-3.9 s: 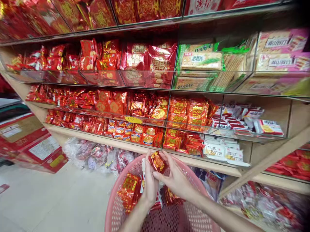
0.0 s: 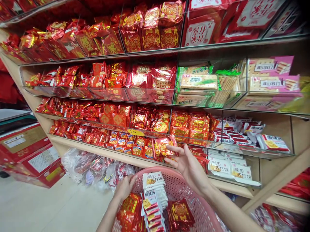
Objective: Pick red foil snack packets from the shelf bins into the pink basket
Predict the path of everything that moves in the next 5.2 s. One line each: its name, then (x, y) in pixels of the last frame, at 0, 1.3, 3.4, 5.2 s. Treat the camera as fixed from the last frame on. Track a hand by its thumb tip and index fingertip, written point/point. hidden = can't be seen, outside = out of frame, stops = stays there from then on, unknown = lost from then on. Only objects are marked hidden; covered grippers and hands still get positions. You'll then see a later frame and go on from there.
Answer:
red and gold foil snack packet: (164, 147) (186, 206) (179, 210) (171, 207)
right hand: (184, 145)/(168, 147) (192, 210)/(187, 204) (180, 202)/(178, 203) (170, 200)/(166, 211)

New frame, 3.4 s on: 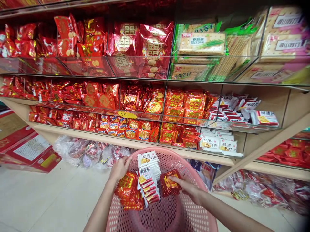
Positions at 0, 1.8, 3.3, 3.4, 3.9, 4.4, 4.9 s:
red and gold foil snack packet: (171, 181) (164, 180) (163, 177) stops
right hand: (172, 176)/(170, 176) (162, 175)/(159, 183) (137, 100)/(136, 95) (131, 94)/(134, 93) (126, 91)/(137, 96) (129, 91)/(137, 91) (129, 93)/(136, 85)

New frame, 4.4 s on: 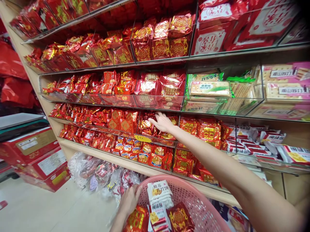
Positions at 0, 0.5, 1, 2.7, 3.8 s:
red and gold foil snack packet: hidden hidden (158, 120) (179, 195) (186, 212)
right hand: (149, 119)/(154, 117) (149, 121)/(155, 113) (149, 128)/(155, 113) (201, 225)/(193, 189) (207, 230)/(202, 218)

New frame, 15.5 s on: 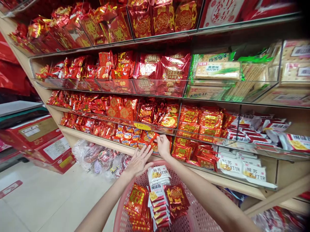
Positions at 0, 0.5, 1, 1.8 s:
orange-red snack packet: (155, 140) (157, 137) (160, 140) outside
left hand: (153, 164)/(154, 150) (154, 164)/(154, 150) (153, 163)/(154, 150) (135, 173)/(134, 159)
right hand: (158, 136)/(157, 138) (162, 136)/(162, 138) (167, 139)/(167, 142) outside

